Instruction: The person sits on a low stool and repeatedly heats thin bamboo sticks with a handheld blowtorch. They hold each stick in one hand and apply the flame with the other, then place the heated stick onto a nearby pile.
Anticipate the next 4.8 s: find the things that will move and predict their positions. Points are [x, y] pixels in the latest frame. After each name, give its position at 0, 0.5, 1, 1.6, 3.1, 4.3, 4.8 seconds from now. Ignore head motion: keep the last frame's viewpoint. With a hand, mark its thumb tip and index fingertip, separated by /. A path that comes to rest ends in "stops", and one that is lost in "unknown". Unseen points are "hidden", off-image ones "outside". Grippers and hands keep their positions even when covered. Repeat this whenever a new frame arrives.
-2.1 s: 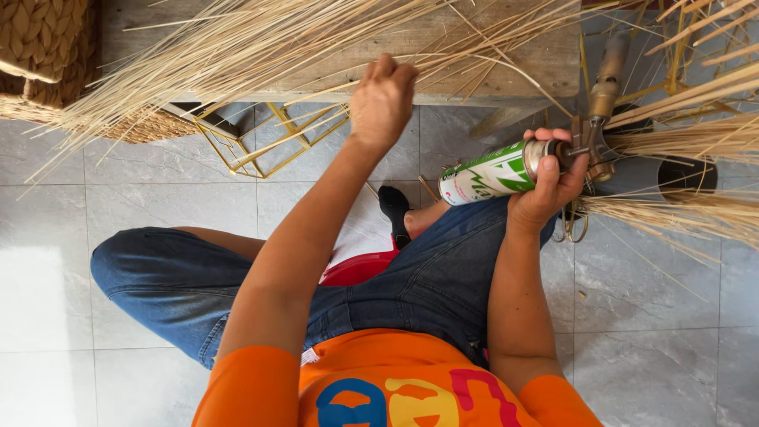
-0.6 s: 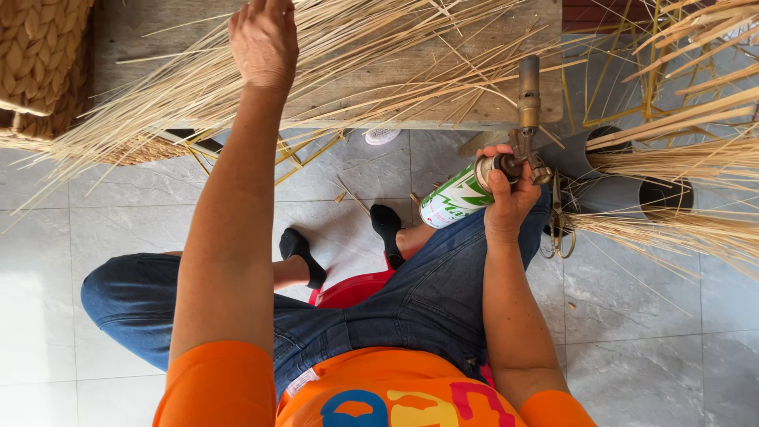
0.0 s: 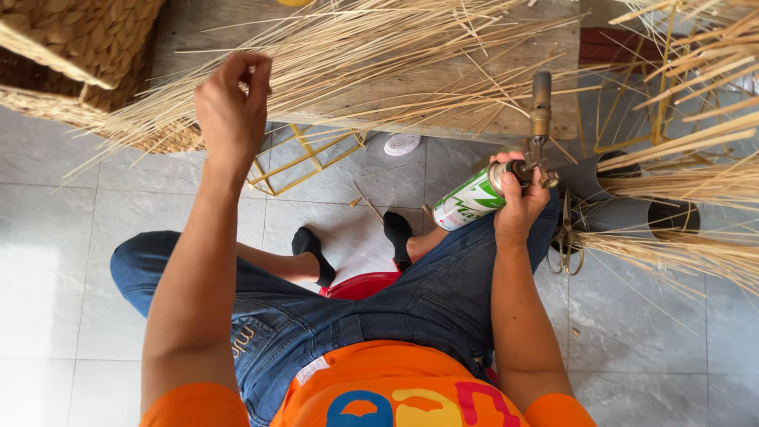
blowtorch with green and white gas canister: [504, 178] [420, 255] [430, 274] [469, 258] [456, 255] [443, 262] [459, 260]
thin bamboo stick: [338, 50] [289, 124] [332, 153] [353, 151] [346, 153] [339, 156] [335, 157]
left hand: [262, 57]/[263, 61] [239, 196]/[241, 192] [257, 238]/[257, 229] [260, 249]/[257, 238] [252, 246]/[248, 236] [248, 247]/[242, 239] [246, 254]/[244, 245]
right hand: [505, 174]/[515, 155] [422, 269]/[416, 230] [433, 299]/[415, 259] [477, 278]/[465, 232] [466, 273]/[453, 231] [453, 281]/[435, 242] [473, 272]/[454, 231]

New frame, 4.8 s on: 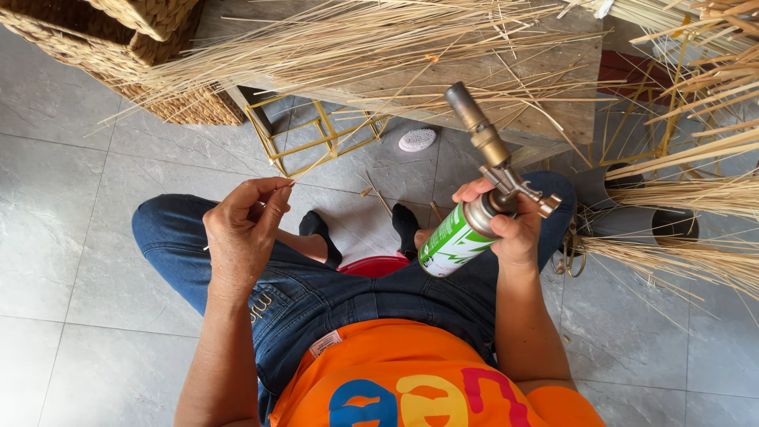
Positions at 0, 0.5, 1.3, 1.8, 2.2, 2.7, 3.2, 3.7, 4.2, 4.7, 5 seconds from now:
blowtorch with green and white gas canister: [483, 213] [468, 210] [456, 224] [444, 229] [478, 211] [446, 228] [392, 245] [399, 225] [401, 235] [375, 254] [410, 236]
thin bamboo stick: [379, 109] [378, 114] [382, 117] [373, 118] [369, 117] [212, 127] [186, 152] [165, 170] [147, 200] [157, 203] [158, 199]
left hand: [288, 190]/[285, 182] [289, 189]/[284, 181] [285, 188]/[280, 181] [279, 192]/[273, 184] [277, 193]/[271, 185] [259, 172]/[258, 167] [346, 211]/[335, 210] [270, 192]/[267, 187] [196, 182]/[198, 179] [208, 185]/[211, 181] [199, 186]/[200, 182]
right hand: [495, 224]/[480, 188] [479, 221]/[465, 188] [463, 242]/[446, 209] [450, 246]/[436, 215] [491, 215]/[479, 181] [462, 235]/[448, 200] [401, 253]/[386, 217] [403, 227]/[397, 199] [407, 245]/[397, 210] [376, 267]/[363, 236] [416, 246]/[409, 211]

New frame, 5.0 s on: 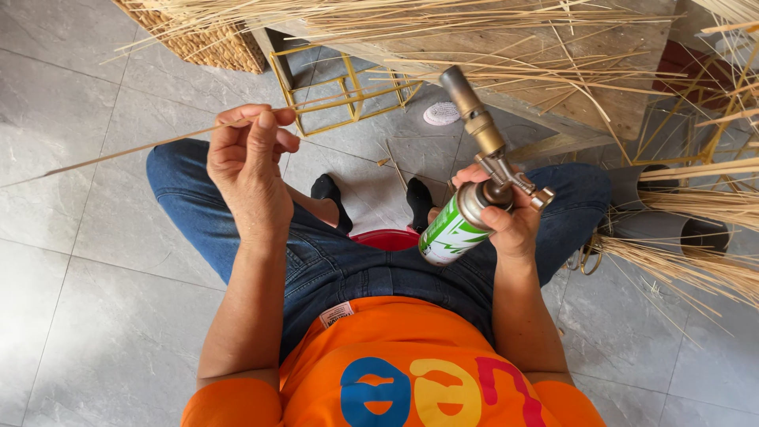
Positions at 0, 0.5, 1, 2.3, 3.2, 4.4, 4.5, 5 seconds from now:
blowtorch with green and white gas canister: [479, 202] [529, 185] [524, 162] [563, 150] [554, 151] [545, 165] [561, 162] [536, 175]
thin bamboo stick: [219, 126] [214, 121] [339, 94] hidden hidden hidden hidden hidden
thin bamboo stick: hidden hidden hidden [459, 8] outside [406, 73] [403, 77] [392, 81]
left hand: [265, 117]/[265, 113] [256, 110]/[255, 107] [331, 93]/[330, 94] [430, 13]/[429, 10] outside [322, 127]/[318, 118] [321, 132]/[317, 124] [314, 135]/[310, 127]
right hand: [486, 212]/[480, 174] [539, 187]/[534, 156] [522, 174]/[529, 141] [564, 155]/[573, 135] [554, 155]/[564, 132] [554, 169]/[551, 134] [571, 166]/[569, 132] [543, 183]/[540, 148]

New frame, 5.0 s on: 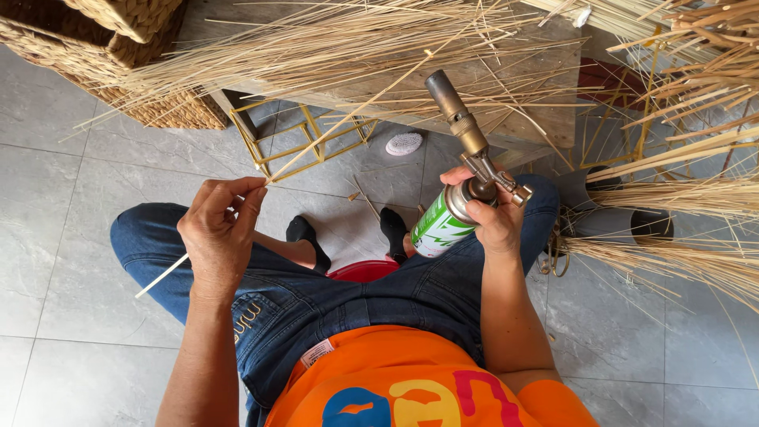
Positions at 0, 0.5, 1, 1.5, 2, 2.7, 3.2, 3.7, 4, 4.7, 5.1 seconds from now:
blowtorch with green and white gas canister: [467, 198] [502, 175] [494, 180] [411, 232] [423, 221] [396, 224] [432, 178] [413, 226] [402, 236] [415, 227] [411, 232]
thin bamboo stick: [328, 133] [329, 138] [330, 139] [313, 134] [313, 135] [409, 147] [426, 150] [327, 128] [325, 124] [328, 124] [332, 123]
left hand: [263, 188]/[258, 182] [265, 194]/[260, 185] [266, 195]/[261, 185] [263, 188]/[255, 176] [266, 186]/[252, 184] [333, 205]/[322, 198] [303, 241]/[305, 232] [264, 218]/[264, 210] stops
right hand: [473, 204]/[467, 174] [511, 176]/[509, 145] [504, 184]/[499, 152] [412, 243]/[400, 216] [429, 228]/[418, 196] [402, 233]/[388, 200] [445, 184]/[434, 145] [420, 234]/[409, 200] [409, 245]/[396, 212] [422, 235]/[410, 203] [417, 240]/[405, 209]

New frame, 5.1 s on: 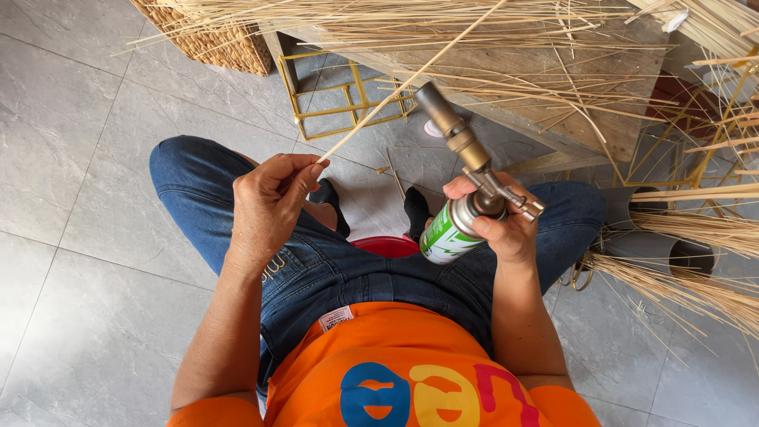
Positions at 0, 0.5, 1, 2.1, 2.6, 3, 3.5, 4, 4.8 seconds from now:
blowtorch with green and white gas canister: [471, 211] [475, 209] [471, 212] [442, 229] [461, 210] [469, 201] [463, 203] [518, 173] [535, 164]
thin bamboo stick: [412, 79] [417, 79] [416, 80] [383, 76] [377, 74] [405, 74] [446, 51] [489, 41] [524, 72]
left hand: [320, 170]/[318, 159] [322, 170]/[320, 161] [321, 171]/[320, 162] [314, 166]/[320, 147] [320, 162]/[325, 141] [336, 156]/[343, 137] [344, 148]/[352, 134] [368, 116]/[374, 103] [448, 75]/[455, 74]
right hand: [476, 221]/[469, 187] [481, 219]/[473, 183] [479, 220]/[470, 184] [447, 242]/[432, 212] [466, 218]/[457, 183] [472, 212]/[467, 176] [466, 214]/[457, 184] [516, 176]/[524, 150] [534, 167]/[542, 147]

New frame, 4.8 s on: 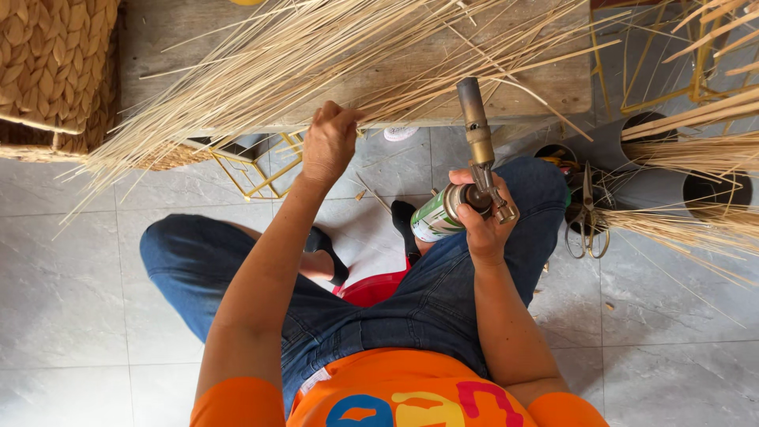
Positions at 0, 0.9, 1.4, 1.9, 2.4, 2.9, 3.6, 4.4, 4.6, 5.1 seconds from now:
blowtorch with green and white gas canister: [464, 199] [436, 202] [437, 204] [439, 203] [440, 211] [433, 208] [433, 248] [463, 282] [493, 266] [547, 249]
thin bamboo stick: hidden hidden hidden hidden [314, 51] [339, 39] [286, 161] [283, 217] [285, 220] [292, 234]
left hand: [355, 121]/[361, 116] [309, 78]/[308, 80] [310, 74]/[306, 78] [281, 55]/[276, 57] [259, 92]/[261, 92] [287, 71]/[290, 74] [226, 219]/[223, 208] [190, 301]/[184, 293] [196, 304]/[190, 296] [195, 311]/[188, 303]
right hand: [462, 205]/[467, 175] [428, 209]/[430, 183] [431, 209]/[436, 181] [432, 208]/[436, 183] [434, 212]/[436, 189] [428, 210]/[430, 188] [432, 256]/[428, 221] [466, 292]/[462, 250] [499, 277]/[496, 231] [555, 262]/[563, 211]

